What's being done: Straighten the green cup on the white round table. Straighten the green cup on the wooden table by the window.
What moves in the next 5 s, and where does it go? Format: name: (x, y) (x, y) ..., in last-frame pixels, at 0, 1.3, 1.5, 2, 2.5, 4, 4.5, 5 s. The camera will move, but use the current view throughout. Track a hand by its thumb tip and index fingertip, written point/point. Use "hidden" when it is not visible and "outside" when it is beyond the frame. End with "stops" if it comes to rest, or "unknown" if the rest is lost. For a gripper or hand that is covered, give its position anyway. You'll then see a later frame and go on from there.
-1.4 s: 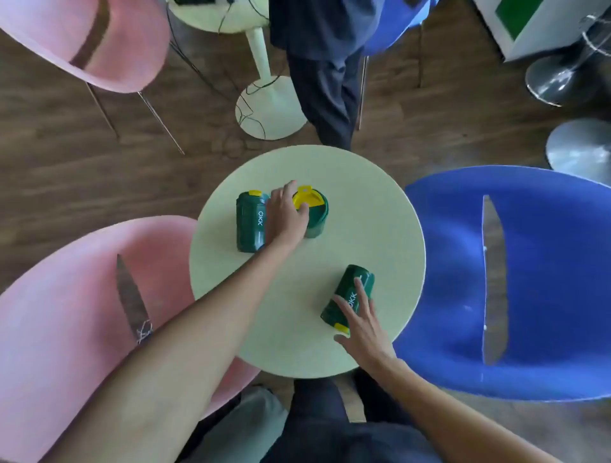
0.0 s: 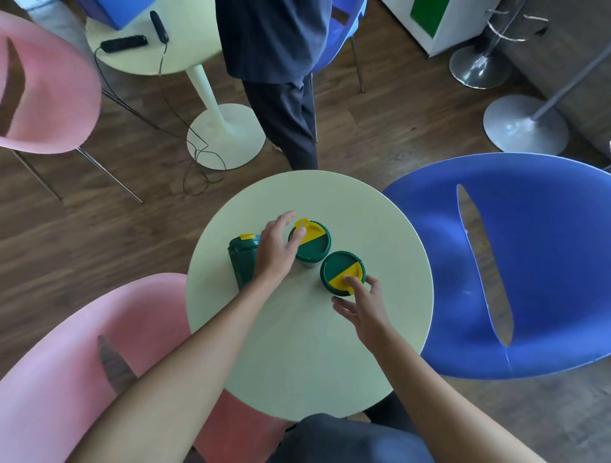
green cup with yellow lid flap: (244, 261) (276, 302) (293, 297) (302, 287) (302, 285) hidden hidden hidden
left hand: (299, 231)/(294, 216) (296, 318)/(252, 292) (309, 319)/(273, 283) (319, 309)/(283, 272) (320, 308)/(282, 273) outside outside outside
right hand: (343, 280)/(354, 276) (341, 280)/(341, 241) (344, 279)/(349, 259) (343, 277)/(351, 258) (343, 276)/(351, 257) outside outside outside

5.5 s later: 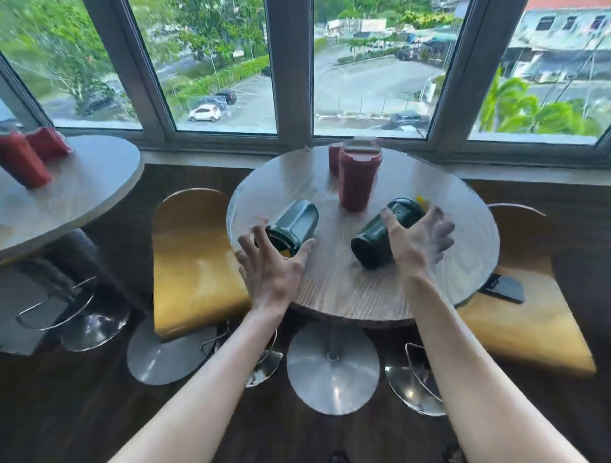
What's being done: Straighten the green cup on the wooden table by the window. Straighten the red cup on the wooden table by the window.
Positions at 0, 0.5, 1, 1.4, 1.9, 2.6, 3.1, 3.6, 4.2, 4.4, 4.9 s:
green cup with yellow lid flap: (292, 227) (301, 212) (331, 203) (329, 202) (334, 205) stops
green cup with yellow lid flap: (387, 234) (386, 232) (385, 233) (384, 232) (392, 211) (386, 212) stops
red cup with grey lid flap: (358, 176) (358, 176) (358, 176) (358, 176) (358, 176) (358, 176) (358, 176) (360, 168) (344, 169) (342, 169) (341, 173)
red cup with grey lid flap: (336, 158) (336, 158) (336, 158) (336, 158) (336, 158) (336, 158) (336, 158) (336, 158) (336, 158) (336, 158) (357, 158)
left hand: (315, 241)/(268, 224) (320, 232)/(280, 198) (354, 201)/(329, 160) (353, 213)/(307, 161) (339, 234)/(323, 202) (339, 238)/(325, 207) (322, 183)/(317, 181) (331, 176)/(332, 183) (327, 172)/(325, 185) (310, 148)/(304, 164) (342, 155)/(341, 148)
right hand: (386, 209)/(426, 206) (377, 211)/(422, 197) (374, 212)/(412, 194) (368, 209)/(411, 196) (375, 205)/(420, 177) (359, 237)/(394, 214) (437, 175)/(427, 169) (362, 147)/(359, 149) (343, 157)/(344, 163) (340, 160)/(342, 165) (364, 141)/(382, 141)

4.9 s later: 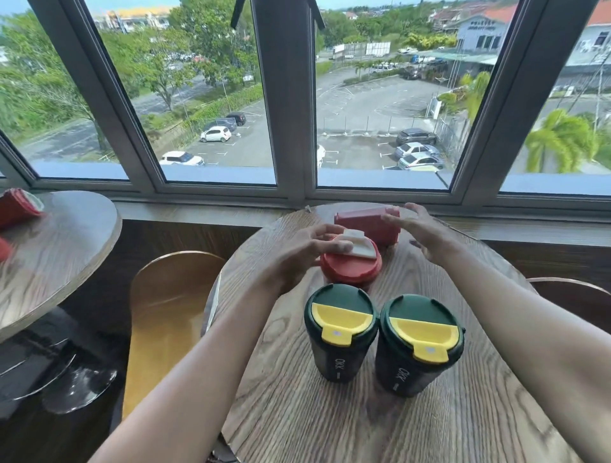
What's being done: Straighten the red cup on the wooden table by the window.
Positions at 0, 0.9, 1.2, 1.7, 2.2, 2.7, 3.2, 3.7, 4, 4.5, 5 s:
red cup with grey lid flap: (368, 226) (413, 253) (416, 259) (412, 260) (416, 264) (414, 266) (400, 254) (406, 258) (413, 265) stops
left hand: (351, 250)/(349, 235) (349, 250)/(351, 237) (349, 250)/(350, 237) (350, 247)/(349, 234) (350, 247)/(350, 235) (350, 248)/(351, 236) (349, 248)/(351, 237) (349, 247)/(350, 236) (349, 247)/(350, 235) (328, 217)/(333, 222) (64, 251)/(74, 246)
right hand: (378, 216)/(400, 207) (423, 273)/(403, 206) (402, 268)/(406, 209) (423, 242)/(420, 239) (419, 236)/(417, 243) (410, 243)/(406, 247) (414, 241)/(425, 235) (397, 247)/(399, 242) (407, 261)/(403, 251) (401, 213)/(403, 198) (86, 225)/(96, 209)

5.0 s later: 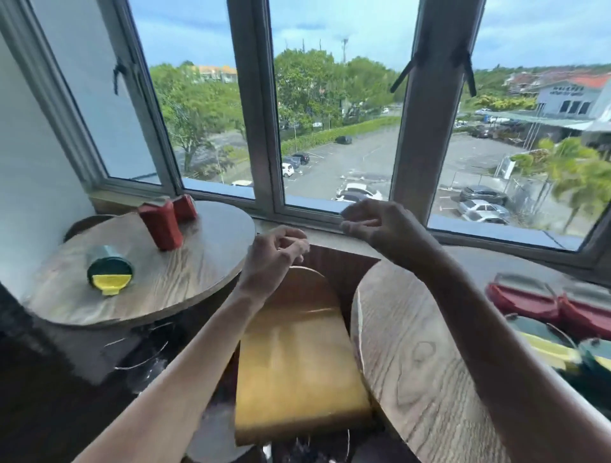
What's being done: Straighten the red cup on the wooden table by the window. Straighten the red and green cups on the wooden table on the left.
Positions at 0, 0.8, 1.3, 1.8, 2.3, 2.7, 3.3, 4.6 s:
green cup with yellow lid flap: (109, 269) (109, 269) (109, 269) (112, 267) (122, 236) (128, 232) stops
red cup with grey lid flap: (184, 208) (184, 208) (184, 208) (184, 208) (184, 208) (184, 208) (184, 208) (158, 204)
left hand: (305, 243)/(309, 241) (111, 222)/(117, 221) (137, 232)/(144, 229) (94, 282)/(131, 252) (111, 247)/(129, 222) (112, 240)/(134, 215) (109, 242)/(140, 220) (154, 218)/(154, 189)
right hand: (341, 227)/(340, 216) (155, 212)/(153, 207) (162, 203)/(170, 197) (153, 204)/(157, 194) (157, 205)/(157, 194) (158, 205)/(162, 194) stops

